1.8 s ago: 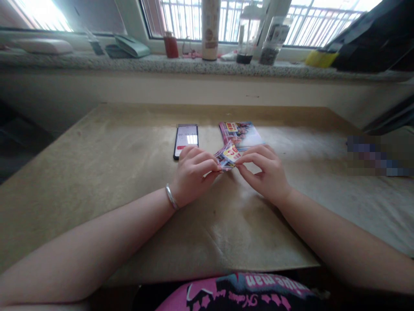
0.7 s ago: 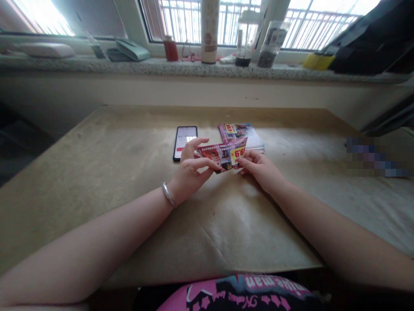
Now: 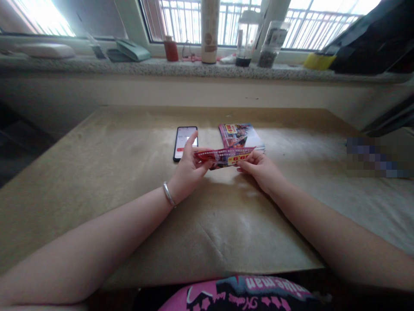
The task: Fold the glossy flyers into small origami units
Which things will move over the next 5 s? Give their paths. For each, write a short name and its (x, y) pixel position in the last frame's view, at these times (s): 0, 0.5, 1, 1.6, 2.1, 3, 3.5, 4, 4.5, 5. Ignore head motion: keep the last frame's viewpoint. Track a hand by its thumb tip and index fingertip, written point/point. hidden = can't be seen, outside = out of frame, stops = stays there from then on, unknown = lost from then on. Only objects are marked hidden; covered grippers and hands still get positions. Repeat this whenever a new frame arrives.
folded glossy flyer: (224, 158) (224, 159) (226, 155) (226, 164) (227, 167) (228, 169) (227, 165) stops
left hand: (214, 162)/(200, 132) (207, 161)/(202, 134) (210, 167)/(217, 150) (218, 180)/(221, 163) (219, 175)/(220, 165) (213, 172)/(219, 167) (217, 173)/(220, 167) (220, 175)/(221, 165) (219, 175)/(219, 166) (217, 173)/(219, 162)
right hand: (235, 162)/(243, 161) (235, 168)/(232, 164) (238, 161)/(243, 152) (238, 167)/(238, 169) (238, 169)/(237, 170) (242, 175)/(232, 175) (239, 168)/(238, 168) (240, 167)/(240, 164) (238, 169)/(243, 162) (237, 165)/(242, 155)

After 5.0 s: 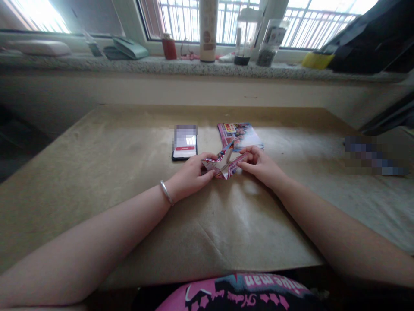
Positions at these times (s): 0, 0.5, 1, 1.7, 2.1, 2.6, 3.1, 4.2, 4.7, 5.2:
folded glossy flyer: (224, 163) (224, 160) (222, 156) (223, 155) (221, 157) (221, 160) (221, 155) (215, 151) (216, 157) (219, 155)
left hand: (216, 172)/(217, 160) (216, 166)/(217, 152) (212, 157)/(210, 142) (214, 159)/(213, 155) (211, 159)/(211, 156) (211, 160)/(211, 157) (214, 155)/(212, 152) (199, 146)/(194, 140) (209, 153)/(205, 147) (218, 158)/(217, 147)
right hand: (235, 164)/(240, 154) (239, 167)/(235, 155) (233, 162)/(232, 159) (233, 161)/(237, 156) (231, 164)/(232, 158) (230, 164)/(228, 163) (232, 156)/(228, 157) (229, 152)/(229, 148) (227, 149)/(230, 153) (224, 152)/(228, 153)

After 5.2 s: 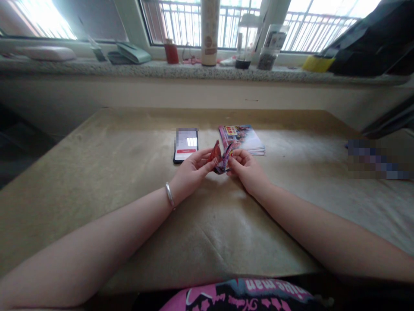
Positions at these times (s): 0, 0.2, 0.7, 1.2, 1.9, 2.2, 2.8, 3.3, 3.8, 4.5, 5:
folded glossy flyer: (221, 159) (220, 159) (219, 157) (219, 157) (218, 154) (217, 155) (218, 158) (218, 158) (219, 156) (216, 163) (217, 167)
left hand: (221, 163)/(219, 151) (220, 163)/(218, 155) (220, 164)/(217, 156) (218, 165)/(216, 160) (218, 166)/(214, 162) (218, 168)/(215, 161) (219, 172)/(219, 162) (219, 172)/(217, 161) (215, 163)/(212, 160) (218, 161)/(213, 160) (220, 165)/(213, 163)
right hand: (226, 157)/(230, 157) (224, 160)/(228, 157) (222, 159)/(225, 159) (220, 164)/(223, 158) (218, 162)/(221, 161) (215, 170)/(220, 160) (216, 169)/(220, 163) (217, 170)/(221, 163) (218, 168)/(222, 162) (218, 164)/(222, 165) (219, 166)/(224, 166)

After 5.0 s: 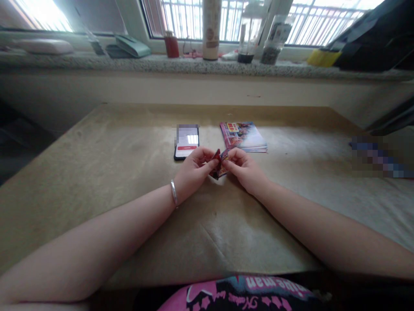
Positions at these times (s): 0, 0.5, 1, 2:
left hand: (223, 162)/(216, 160) (223, 164)/(217, 164) (222, 165)/(225, 154) (223, 165)/(224, 157)

